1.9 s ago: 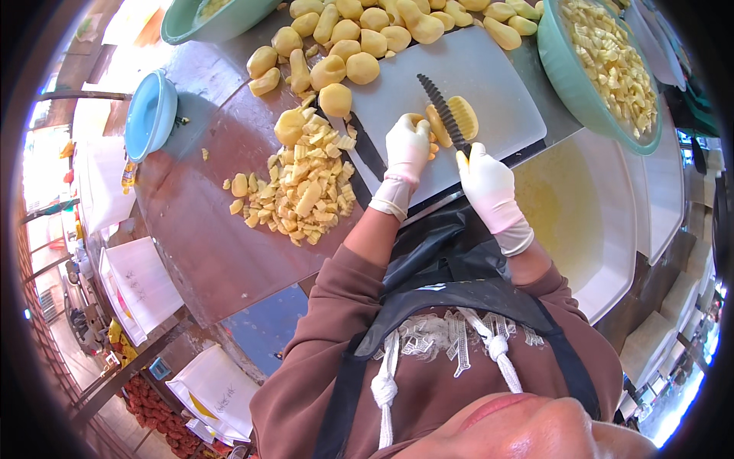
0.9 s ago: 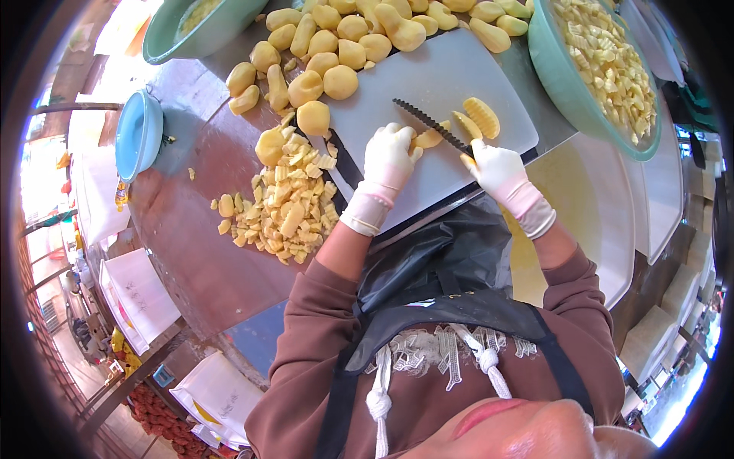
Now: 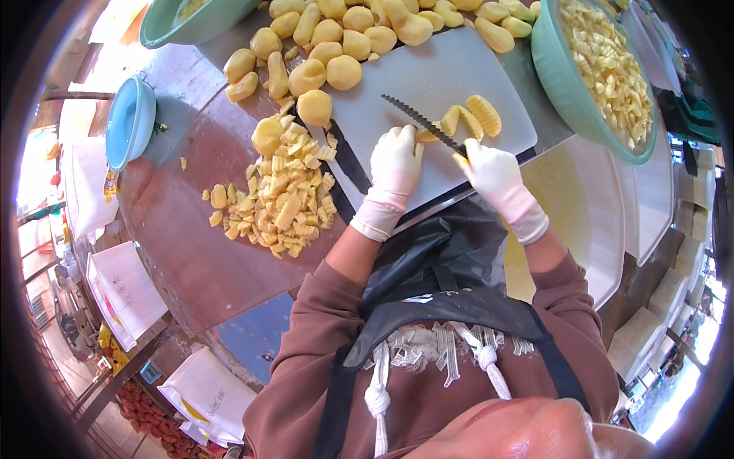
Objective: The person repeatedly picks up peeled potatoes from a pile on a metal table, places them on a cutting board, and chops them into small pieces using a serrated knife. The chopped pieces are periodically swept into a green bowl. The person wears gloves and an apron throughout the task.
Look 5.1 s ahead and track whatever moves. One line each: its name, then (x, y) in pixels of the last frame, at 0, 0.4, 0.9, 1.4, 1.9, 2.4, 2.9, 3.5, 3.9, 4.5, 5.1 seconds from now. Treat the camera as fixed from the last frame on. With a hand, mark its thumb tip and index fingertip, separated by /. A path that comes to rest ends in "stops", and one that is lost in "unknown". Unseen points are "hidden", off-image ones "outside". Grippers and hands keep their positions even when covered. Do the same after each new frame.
black serrated crinkle knife: (434, 130) (458, 112) (513, 103) (463, 129) (440, 126) (447, 121) (430, 136) (486, 130) (552, 147) (452, 131) (432, 136)
crinkle-cut potato pieces: (425, 134) (447, 125) (448, 89) (434, 141) (429, 142) (426, 142) (433, 136) (477, 113) stops
ridged potato half: (484, 115) (484, 115) (484, 115) (484, 115) (484, 115) (484, 115) (484, 115) (484, 115) (515, 103) (418, 133) (420, 141)
left hand: (421, 146)/(414, 136) (443, 140)/(443, 128) (443, 97)/(431, 82) (438, 151)/(416, 115) (419, 153)/(411, 145) (423, 150)/(417, 144) (426, 154)/(415, 139) (337, 153)/(334, 142) (508, 116)/(510, 114) (416, 123)/(400, 110) (408, 145)/(396, 135)
right hand: (454, 155)/(470, 152) (472, 148)/(485, 145) (501, 139)/(504, 141) (474, 154)/(487, 155) (456, 150)/(472, 151) (457, 149)/(471, 151) (445, 158)/(461, 157) (492, 164)/(496, 164) (545, 175)/(544, 177) (461, 155)/(470, 157) (441, 173)/(456, 175)

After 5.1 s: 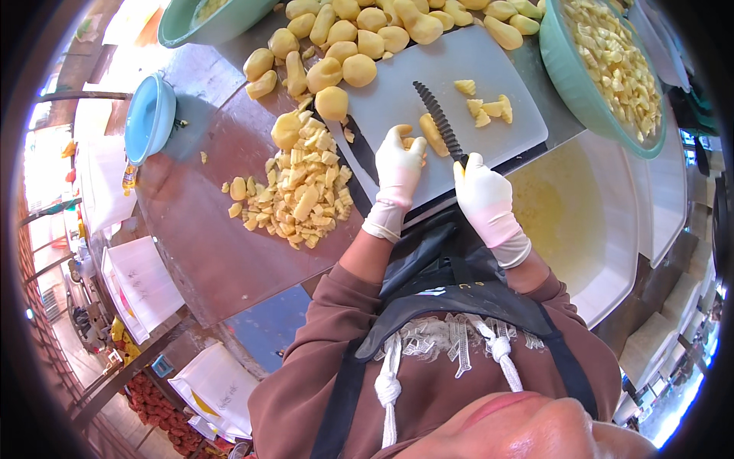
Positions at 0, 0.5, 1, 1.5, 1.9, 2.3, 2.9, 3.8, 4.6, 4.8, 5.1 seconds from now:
black serrated crinkle knife: (445, 131) (474, 123) (451, 120) (449, 114) (442, 124) (438, 123) (541, 113) (470, 118) (454, 120) stops
ridged potato half: (434, 134) (445, 122) (441, 124) (440, 128) (433, 126) (435, 123) hidden hidden hidden hidden hidden
left hand: (422, 140)/(411, 131) (450, 134)/(437, 117) (430, 138)/(424, 128) (437, 140)/(429, 132) (423, 137)/(415, 128) (437, 139)/(427, 135) (480, 129)/(485, 122) (442, 148)/(426, 111) (430, 143)/(421, 133) (438, 145)/(427, 138) (438, 143)/(427, 132)
right hand: (455, 167)/(470, 169) (482, 150)/(495, 155) (473, 142)/(487, 140) (461, 139)/(476, 143) (467, 148)/(482, 145) (458, 146)/(471, 144) (537, 144)/(539, 150) (488, 145)/(502, 144) (471, 141)/(486, 139) stops

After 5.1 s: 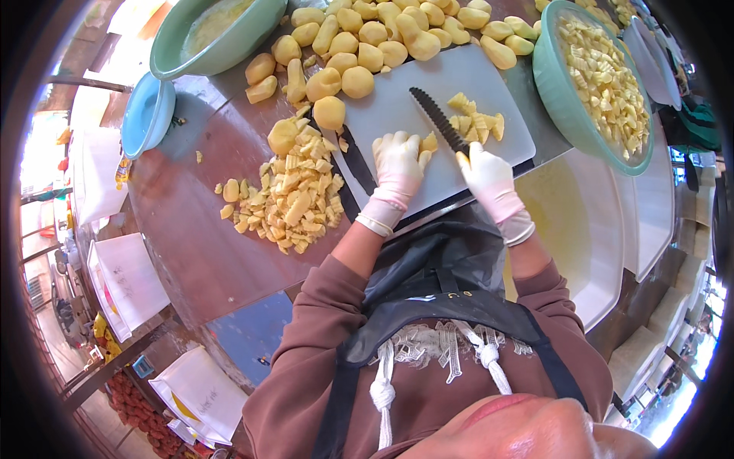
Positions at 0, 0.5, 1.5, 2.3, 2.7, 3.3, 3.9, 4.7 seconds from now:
black serrated crinkle knife: (446, 130) (430, 144) (512, 154) (482, 125) (638, 105) (582, 123) (530, 155) (553, 134)
crinkle-cut potato pieces: (476, 123) (476, 123) (495, 125) (483, 92) (607, 75) hidden hidden hidden
left hand: (428, 156)/(419, 146) (417, 160)/(407, 149) (503, 144)/(505, 115) (495, 90)/(491, 80) (597, 31)/(584, 21) (447, 74)/(445, 65) (467, 37)/(463, 34) (553, 77)/(546, 66)
right hand: (457, 156)/(471, 157) (456, 166)/(467, 164) (514, 169)/(510, 179) (476, 140)/(477, 153) (630, 118)/(627, 134) (581, 149)/(577, 160) (531, 178)/(528, 185) (544, 161)/(539, 168)

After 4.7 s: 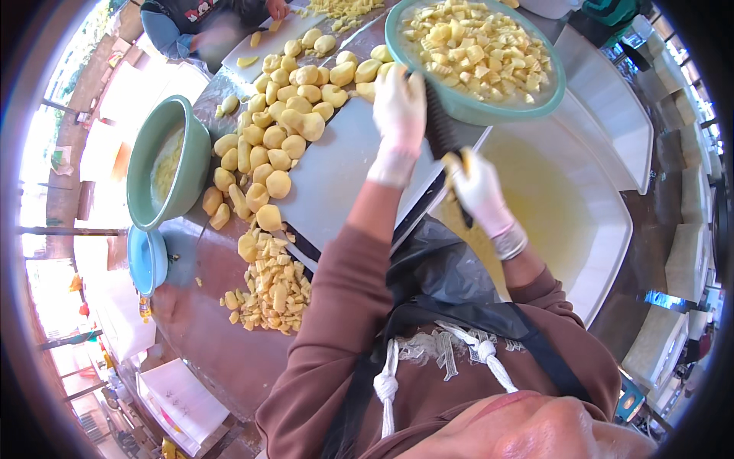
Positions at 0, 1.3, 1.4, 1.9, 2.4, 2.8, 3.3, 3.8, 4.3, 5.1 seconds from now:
black serrated crinkle knife: (442, 135) (561, 161) (560, 159) (498, 157) (407, 188) (402, 187) (354, 197) (371, 183) (357, 190) (369, 187)
round peeled potato: (279, 184) (279, 184) (279, 184) (279, 184) (280, 179) (335, 192) (335, 200) (340, 189) (338, 195) (355, 194)
left hand: (415, 86)/(404, 80) (498, 58)/(491, 44) (496, 68)/(493, 52) (379, 140)/(371, 120) (299, 178)/(286, 170) (349, 190)/(331, 182) (338, 200)/(331, 198) (350, 184)/(334, 186) (333, 192)/(338, 195) (358, 204)/(348, 195)
right hand: (444, 165)/(448, 172) (562, 183)/(556, 187) (564, 183)/(558, 188) (507, 184)/(508, 190) (423, 210)/(431, 214) (414, 207)/(421, 210) (374, 213)/(386, 207) (384, 200)/(398, 198) (374, 210)/(387, 205) (394, 198)/(404, 191)

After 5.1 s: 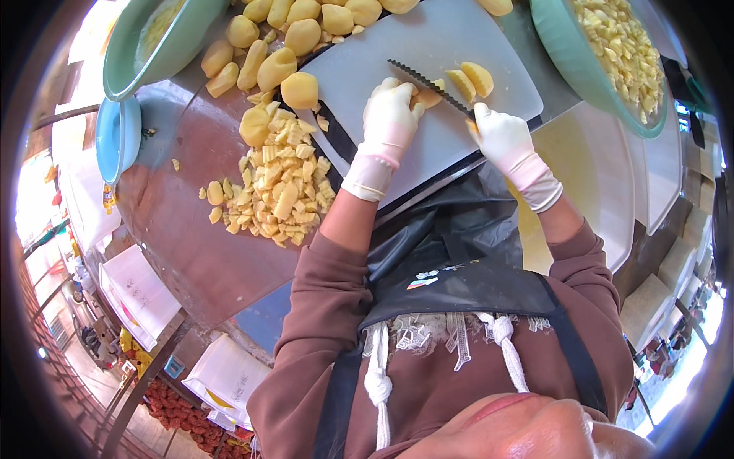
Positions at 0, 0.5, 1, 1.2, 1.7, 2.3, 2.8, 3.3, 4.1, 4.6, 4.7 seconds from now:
black serrated crinkle knife: (443, 94) (438, 91) (518, 90) (506, 92) (471, 111) (452, 108) (446, 107) (539, 113) (446, 109) (432, 105) (447, 106)
round peeled potato: (425, 96) (425, 100) (478, 77) (446, 61) (416, 110) (415, 112) (416, 108) (488, 67) (415, 112) (415, 110) (420, 107)
left hand: (420, 108)/(411, 93) (422, 107)/(415, 101) (463, 88)/(460, 81) (443, 69)/(426, 54) (423, 129)/(408, 92) (411, 121)/(402, 116) (424, 114)/(411, 98) (493, 69)/(480, 52) (397, 116)/(382, 101) (418, 119)/(399, 116) (428, 114)/(407, 108)
right hand: (468, 121)/(483, 118) (454, 117)/(469, 119) (518, 122)/(520, 122) (505, 129)/(509, 128) (488, 139)/(499, 138) (470, 136)/(484, 137) (464, 138)/(478, 137) (537, 141)/(535, 149) (459, 141)/(474, 144) (446, 135)/(461, 137) (460, 135)/(474, 135)

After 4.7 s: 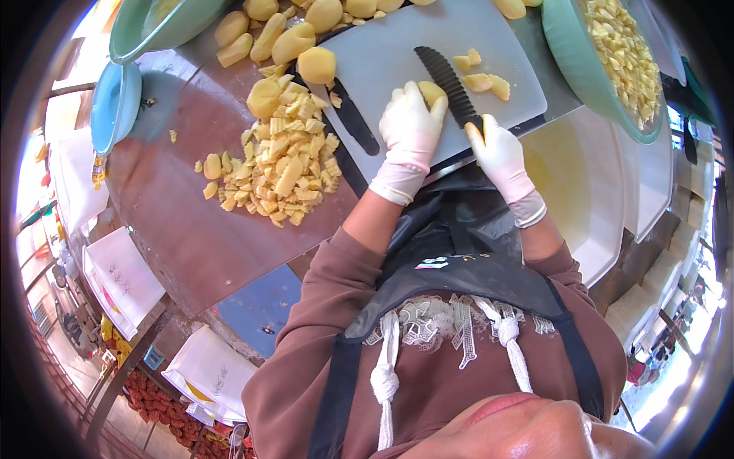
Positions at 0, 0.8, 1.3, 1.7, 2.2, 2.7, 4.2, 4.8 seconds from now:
black serrated crinkle knife: (456, 98) (451, 94) (440, 94) (520, 91) (454, 126) (462, 106) (460, 97) (478, 99)
round peeled potato: (431, 95) (435, 93) (434, 90) (478, 79) (375, 70) (425, 100) (426, 99) (431, 94)
left hand: (439, 102)/(418, 96) (428, 104)/(420, 98) (427, 107)/(419, 101) (474, 91)/(477, 89) (393, 65)/(386, 61) (417, 110)/(407, 95) (426, 110)/(415, 107) (438, 107)/(428, 92)
right hand: (468, 126)/(481, 128) (475, 116)/(490, 114) (456, 119)/(472, 121) (520, 126)/(528, 123) (469, 149)/(481, 147) (488, 132)/(500, 130) (473, 129)/(488, 134) (489, 130)/(502, 129)

